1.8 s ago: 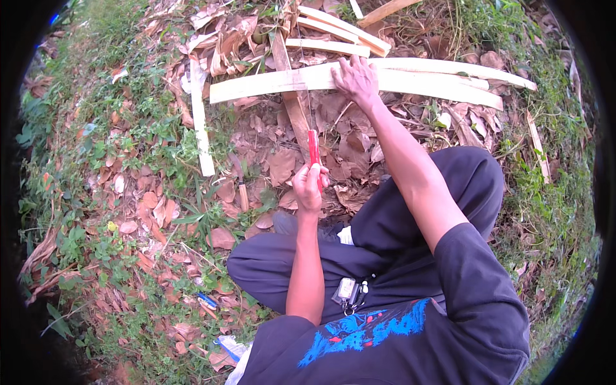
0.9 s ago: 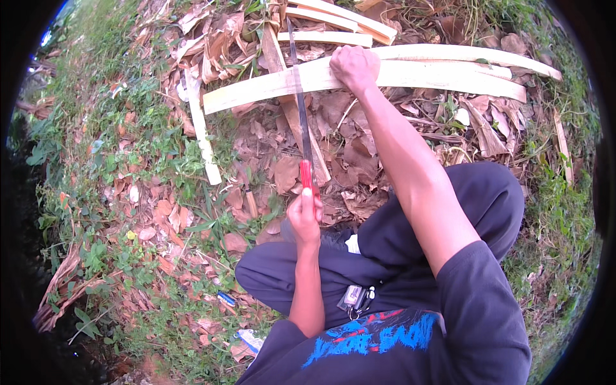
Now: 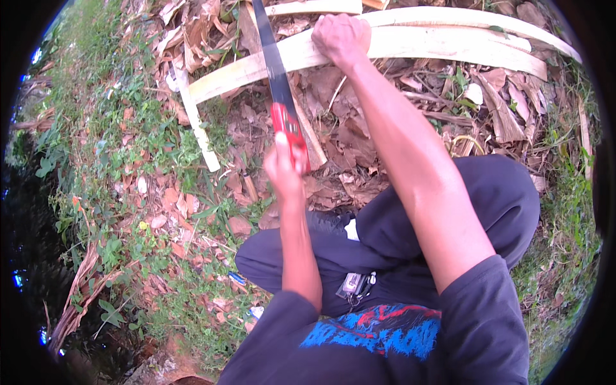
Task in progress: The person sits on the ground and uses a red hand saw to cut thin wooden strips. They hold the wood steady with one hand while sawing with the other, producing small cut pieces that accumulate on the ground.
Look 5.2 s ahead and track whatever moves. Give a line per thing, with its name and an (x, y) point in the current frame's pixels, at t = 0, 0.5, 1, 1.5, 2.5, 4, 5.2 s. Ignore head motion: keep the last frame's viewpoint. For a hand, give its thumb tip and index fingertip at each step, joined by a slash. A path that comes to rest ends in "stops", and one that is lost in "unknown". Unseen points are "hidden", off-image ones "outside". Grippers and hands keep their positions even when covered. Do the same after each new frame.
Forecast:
hand saw with red handle: (280, 89) (294, 115) (277, 75) (293, 131) (292, 148) (287, 184) (286, 178)
left hand: (276, 139)/(295, 158) (292, 166)/(310, 185) (272, 125)/(293, 144) (285, 183)/(300, 198) (308, 208)/(306, 206) (289, 234)/(298, 228) (298, 226)/(303, 217)
right hand: (325, 25)/(327, 35) (326, 26)/(330, 32) (326, 20)/(329, 24) (330, 22)/(334, 27) (338, 50)/(334, 32) (332, 49)/(331, 34) (341, 43)/(341, 33)

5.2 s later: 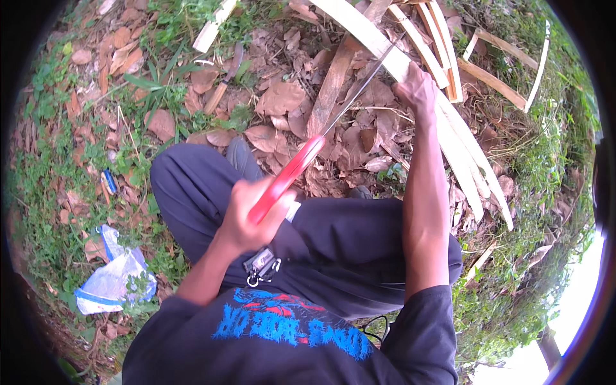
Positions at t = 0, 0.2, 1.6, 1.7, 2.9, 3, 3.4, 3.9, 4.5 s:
hand saw with red handle: (325, 133) (352, 94) (340, 115) (349, 95) (351, 73) (330, 115) (323, 118) (324, 125) (338, 126)
left hand: (300, 184)/(303, 178) (318, 160)/(312, 165) (308, 165)/(305, 167) (315, 155)/(313, 156) (292, 149)/(287, 149) (305, 161)/(302, 149) (298, 167)/(296, 165) (290, 192)/(289, 187) (308, 193)/(306, 191)
right hand: (403, 81)/(409, 75) (400, 80)/(407, 73) (407, 79)/(413, 76) (407, 79)/(412, 76) (393, 76)/(403, 70) (395, 75)/(407, 72) (383, 76)/(397, 74) (385, 74)/(402, 72) (407, 82)/(412, 78)

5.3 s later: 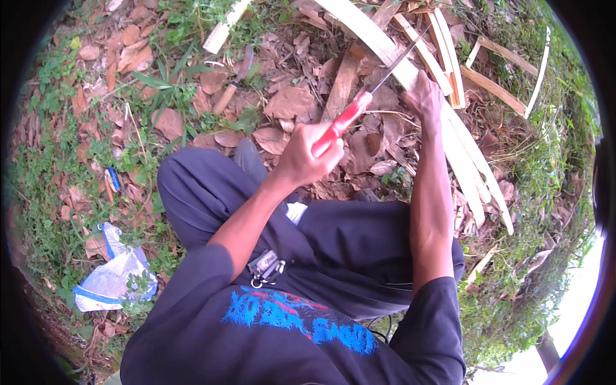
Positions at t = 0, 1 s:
hand saw with red handle: (372, 91) (294, 168)
left hand: (331, 161)/(327, 162) (257, 239)/(247, 242)

